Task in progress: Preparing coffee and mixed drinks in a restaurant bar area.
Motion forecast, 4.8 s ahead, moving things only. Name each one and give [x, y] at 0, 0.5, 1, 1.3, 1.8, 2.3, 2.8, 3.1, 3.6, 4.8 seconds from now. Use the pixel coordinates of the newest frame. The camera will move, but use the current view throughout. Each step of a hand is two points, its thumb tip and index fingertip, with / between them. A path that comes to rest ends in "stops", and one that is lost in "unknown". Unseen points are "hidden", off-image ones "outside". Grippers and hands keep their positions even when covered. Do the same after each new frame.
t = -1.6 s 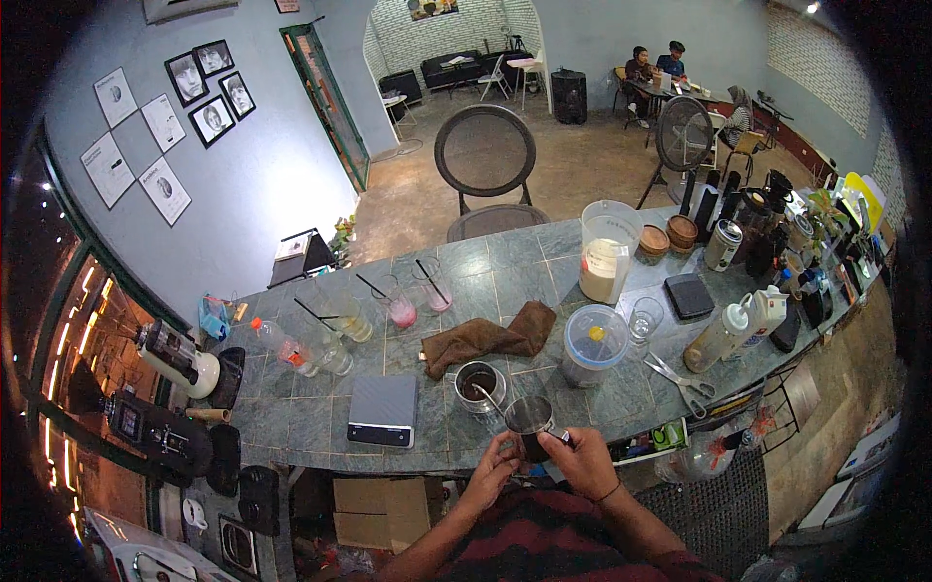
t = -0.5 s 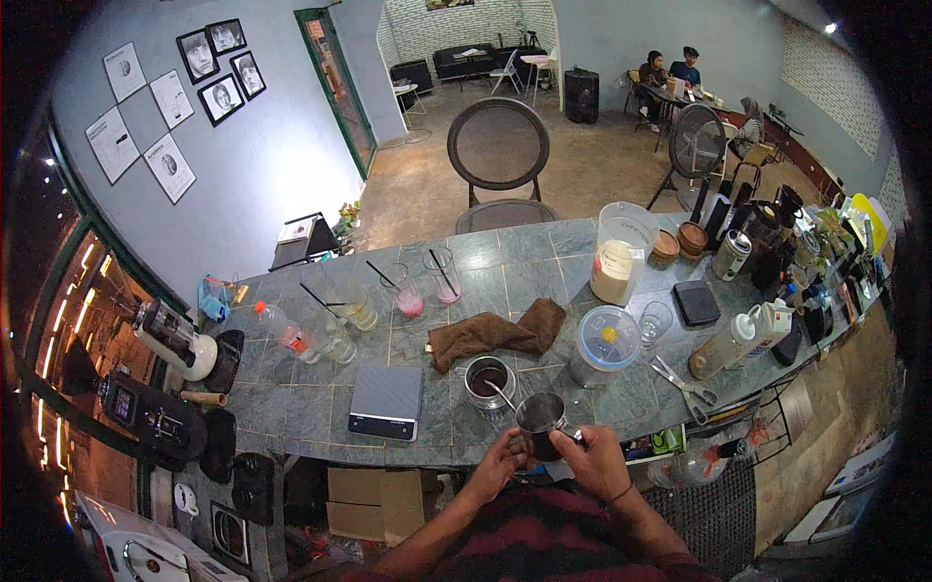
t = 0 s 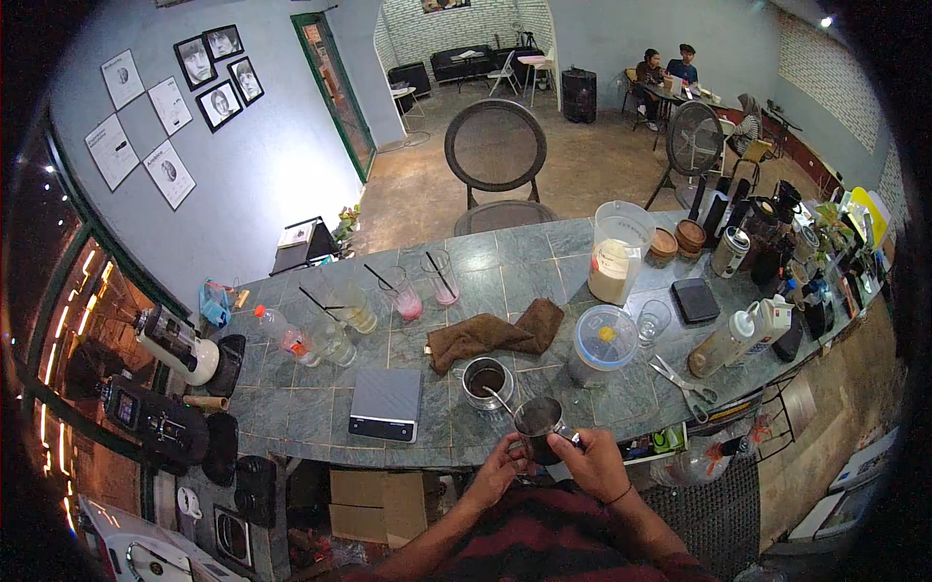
left hand: [522, 459]/[524, 435] [523, 441]/[527, 419] [516, 448]/[522, 430] [525, 444]/[531, 426] [511, 446]/[520, 429] [520, 455]/[526, 436] [526, 446]/[531, 426] [520, 440]/[522, 421] [523, 448]/[530, 429] [503, 435]/[527, 430]

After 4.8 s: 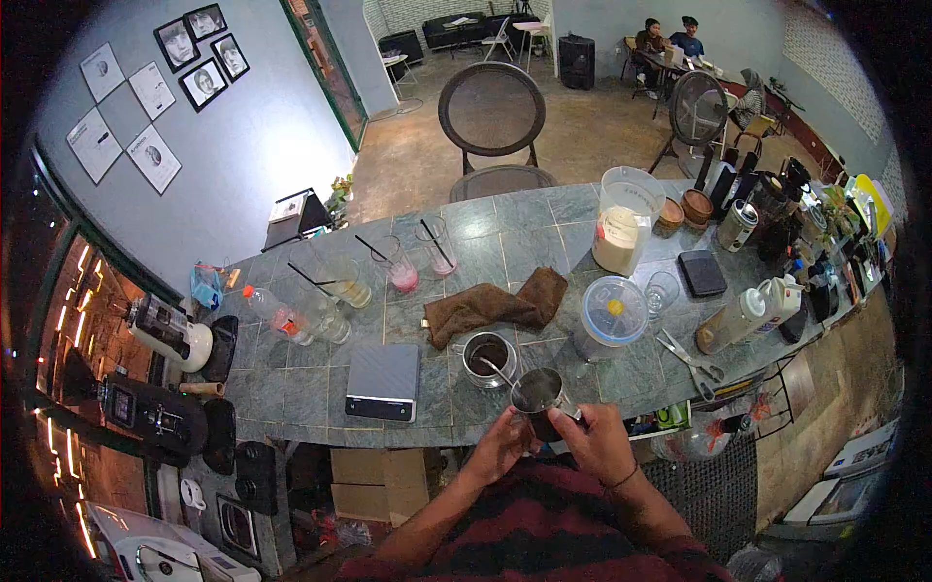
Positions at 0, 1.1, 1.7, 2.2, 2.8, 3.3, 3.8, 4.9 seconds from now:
left hand: [507, 413]/[531, 407] [524, 421]/[539, 403] [511, 411]/[537, 408] [518, 403]/[549, 403] [519, 416]/[547, 410] [524, 417]/[549, 404] [512, 405]/[542, 405] [531, 426]/[549, 408]

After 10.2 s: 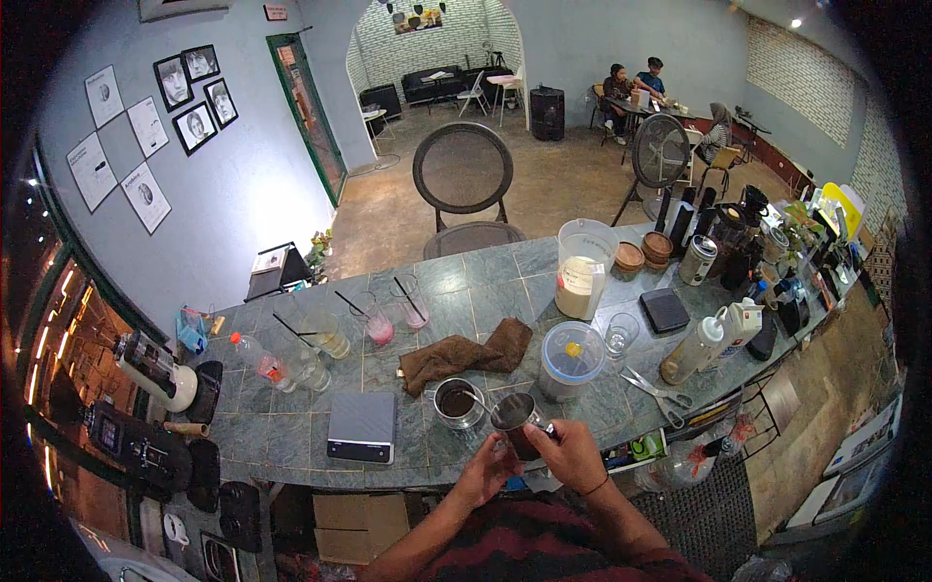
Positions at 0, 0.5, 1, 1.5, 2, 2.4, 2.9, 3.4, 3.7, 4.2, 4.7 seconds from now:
right hand: [530, 430]/[546, 445] [540, 440]/[561, 457] [533, 428]/[547, 442] [531, 430]/[544, 449] [530, 443]/[543, 456] [523, 441]/[536, 453] [524, 427]/[543, 443] [528, 436]/[543, 450] [531, 441]/[546, 456] [518, 432]/[535, 446] [527, 435]/[541, 448]

